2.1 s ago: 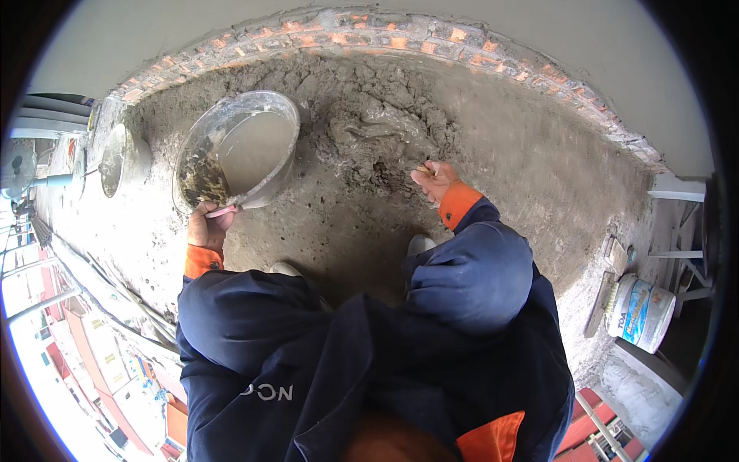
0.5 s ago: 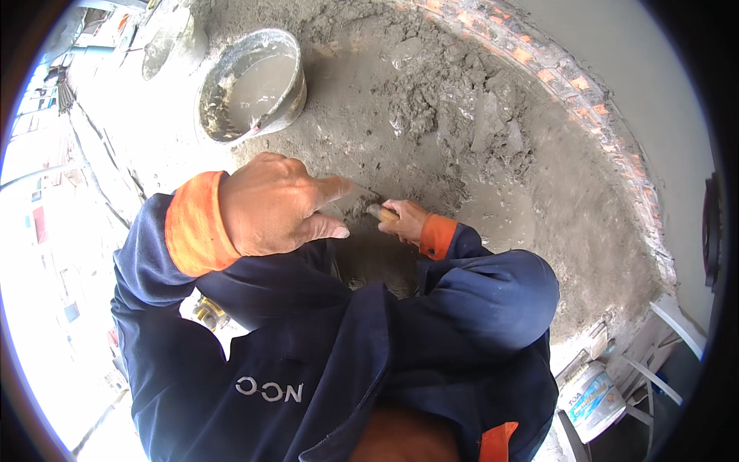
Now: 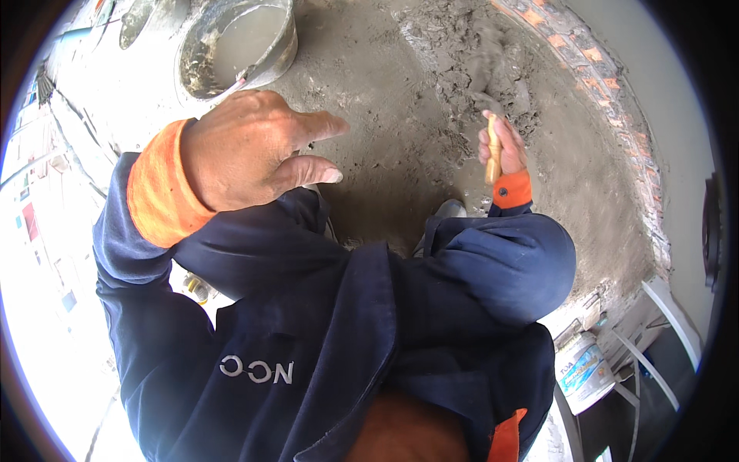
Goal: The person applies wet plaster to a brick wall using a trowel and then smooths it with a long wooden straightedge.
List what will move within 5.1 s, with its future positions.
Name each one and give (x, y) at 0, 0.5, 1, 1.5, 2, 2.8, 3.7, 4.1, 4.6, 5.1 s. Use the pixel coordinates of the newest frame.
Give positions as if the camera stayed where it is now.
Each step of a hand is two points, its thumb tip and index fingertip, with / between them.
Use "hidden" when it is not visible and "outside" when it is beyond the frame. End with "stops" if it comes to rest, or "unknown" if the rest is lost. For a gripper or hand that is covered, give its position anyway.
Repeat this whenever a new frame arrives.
pointed trowel with wooden handle: (485, 102) (341, 179) (441, 189) (526, 119) (562, 131) (501, 66) (482, 157) (496, 111) (489, 72) (511, 42)
left hand: (328, 177)/(337, 128) (341, 142)/(354, 107) (358, 144)/(364, 108) (342, 147)/(358, 113) (339, 146)/(355, 112) (344, 145)/(360, 110) (348, 144)/(355, 110) (355, 140)/(361, 107) (366, 131)/(378, 101) (342, 143)/(353, 105)
right hand: (492, 119)/(482, 116) (376, 194)/(379, 196) (479, 212)/(483, 191) (528, 145)/(531, 138) (548, 184)/(542, 183) (499, 103)/(511, 95) (464, 165)/(470, 167) (482, 130)/(490, 124) (507, 126)/(512, 106) (515, 76)/(517, 58)

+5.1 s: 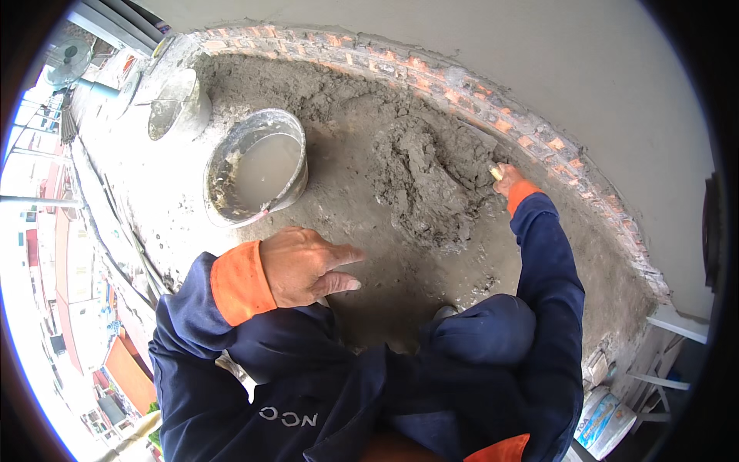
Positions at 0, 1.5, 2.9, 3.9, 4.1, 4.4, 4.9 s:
pointed trowel with wooden handle: (487, 150) (516, 199) (587, 342) (622, 400) (606, 401) (578, 405) (587, 384)
orange brick: hidden hidden hidden hidden hidden (571, 343) (556, 343)
left hand: (353, 284)/(359, 252) (359, 279)/(363, 252) (460, 356)/(433, 342) unknown
right hand: (493, 182)/(493, 164) (499, 225)/(509, 227) (553, 397)/(559, 388) (604, 424)/(598, 433) (592, 422)/(584, 429) (570, 423)/(563, 429) (571, 405)/(579, 400)

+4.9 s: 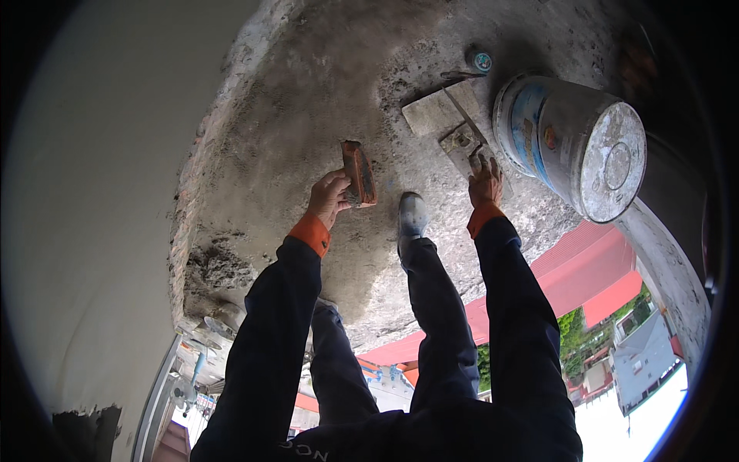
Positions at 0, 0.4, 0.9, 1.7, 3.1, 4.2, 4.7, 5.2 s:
pointed trowel with wooden handle: (469, 125) (455, 164) (383, 216) (255, 310) (222, 274) (218, 262) (223, 272) (190, 366)
orange brick: (358, 174) (352, 191) (644, 72) hidden hidden hidden hidden hidden
rectangular plastering float: (471, 156) (470, 207) (466, 302) (282, 326) (238, 300) (239, 294) (233, 290) (199, 387)
left hand: (346, 180)/(349, 171) (353, 190)/(355, 186) (633, 167)/(618, 137) (291, 326)/(299, 322) (236, 304)/(240, 297) (236, 301)/(247, 295) (228, 296)/(243, 292) (199, 395)/(206, 386)
right hand: (471, 177)/(480, 156) (462, 211)/(468, 194) (464, 287)/(475, 266) (285, 345)/(280, 330) (225, 278)/(217, 269) (235, 270)/(225, 264) (232, 282)/(238, 273) (196, 381)/(204, 378)

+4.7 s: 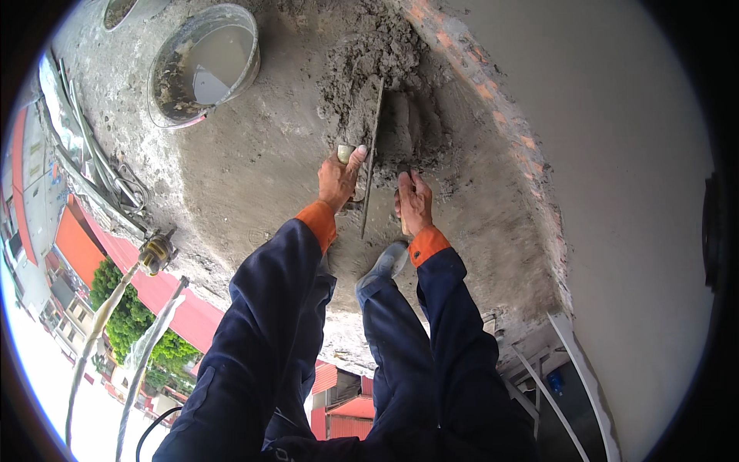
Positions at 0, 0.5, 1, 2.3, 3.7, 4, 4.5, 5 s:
pointed trowel with wooden handle: (404, 139) (514, 373) hidden hidden hidden hidden hidden hidden
rectangular plastering float: (371, 158) (344, 460) hidden hidden hidden hidden hidden hidden
left hand: (364, 150)/(352, 167) outside/(300, 424) unknown
right hand: (402, 176)/(399, 175) (506, 423)/(491, 414) unknown

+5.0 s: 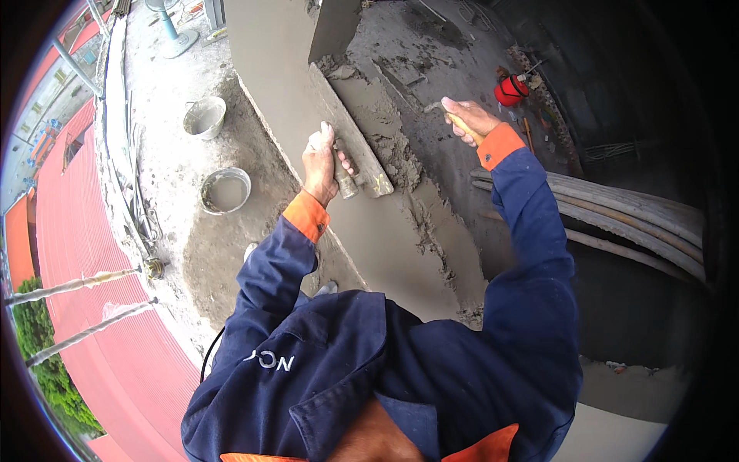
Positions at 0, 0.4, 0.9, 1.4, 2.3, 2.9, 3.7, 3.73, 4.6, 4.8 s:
pointed trowel with wooden handle: (409, 95) (419, 177) (475, 309) (316, 272) (380, 395) outside (358, 453) (359, 452) outside outside
rectangular plastering float: (351, 133) (377, 170) (341, 234) (293, 267) (374, 379) (367, 445) (359, 440) (360, 439) hidden hidden
long straightedge: hidden hidden hidden hidden (451, 456) (451, 456) (451, 456) (529, 460) (543, 420) (475, 329)
left hand: (329, 124)/(333, 139) (360, 161)/(360, 174) (325, 220)/(332, 235) (285, 252)/(299, 263) (366, 382)/(357, 373) (422, 439)/(426, 427) outside outside outside outside
right hand: (446, 101)/(455, 124) (446, 183)/(455, 186) (489, 343)/(484, 355) (311, 317)/(327, 307) (347, 378)/(347, 380) (368, 447)/(363, 449) (357, 443)/(353, 443) (356, 443)/(351, 444) outside/(420, 460) (423, 459)/(420, 447)

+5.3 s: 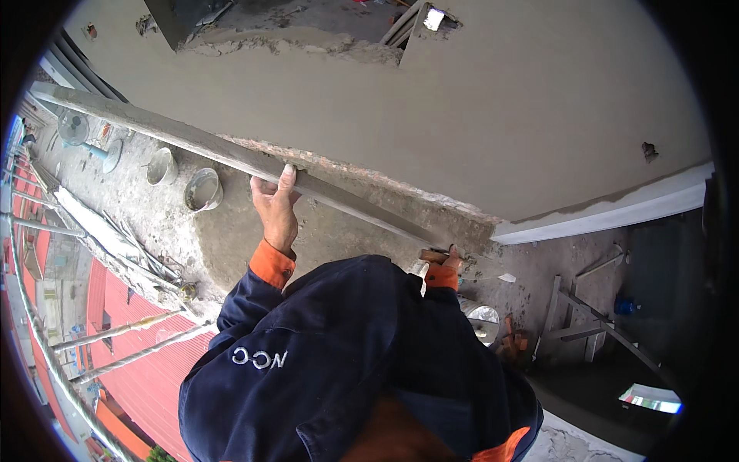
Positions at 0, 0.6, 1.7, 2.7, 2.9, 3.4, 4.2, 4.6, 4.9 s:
pointed trowel with wooden handle: (462, 262) (478, 212) (455, 100) (459, 97) (459, 96) (440, 97) (424, 103) stops
long straightedge: (248, 162) (276, 132) (290, 45) (289, 44) (289, 43) (327, 60) (340, 62) stops
left hand: (288, 170)/(277, 166) (206, 114)/(211, 115) (206, 47)/(208, 55) (213, 40)/(212, 49) (213, 39)/(213, 49) (212, 43)/(216, 42) (205, 42)/(210, 46) stops
right hand: (456, 245)/(449, 245) (457, 181)/(461, 181) (425, 74)/(446, 84) (429, 70)/(446, 79) (427, 70)/(446, 80) (404, 72)/(429, 85) (390, 63)/(410, 80) (390, 64)/(410, 82) (390, 66)/(409, 88)

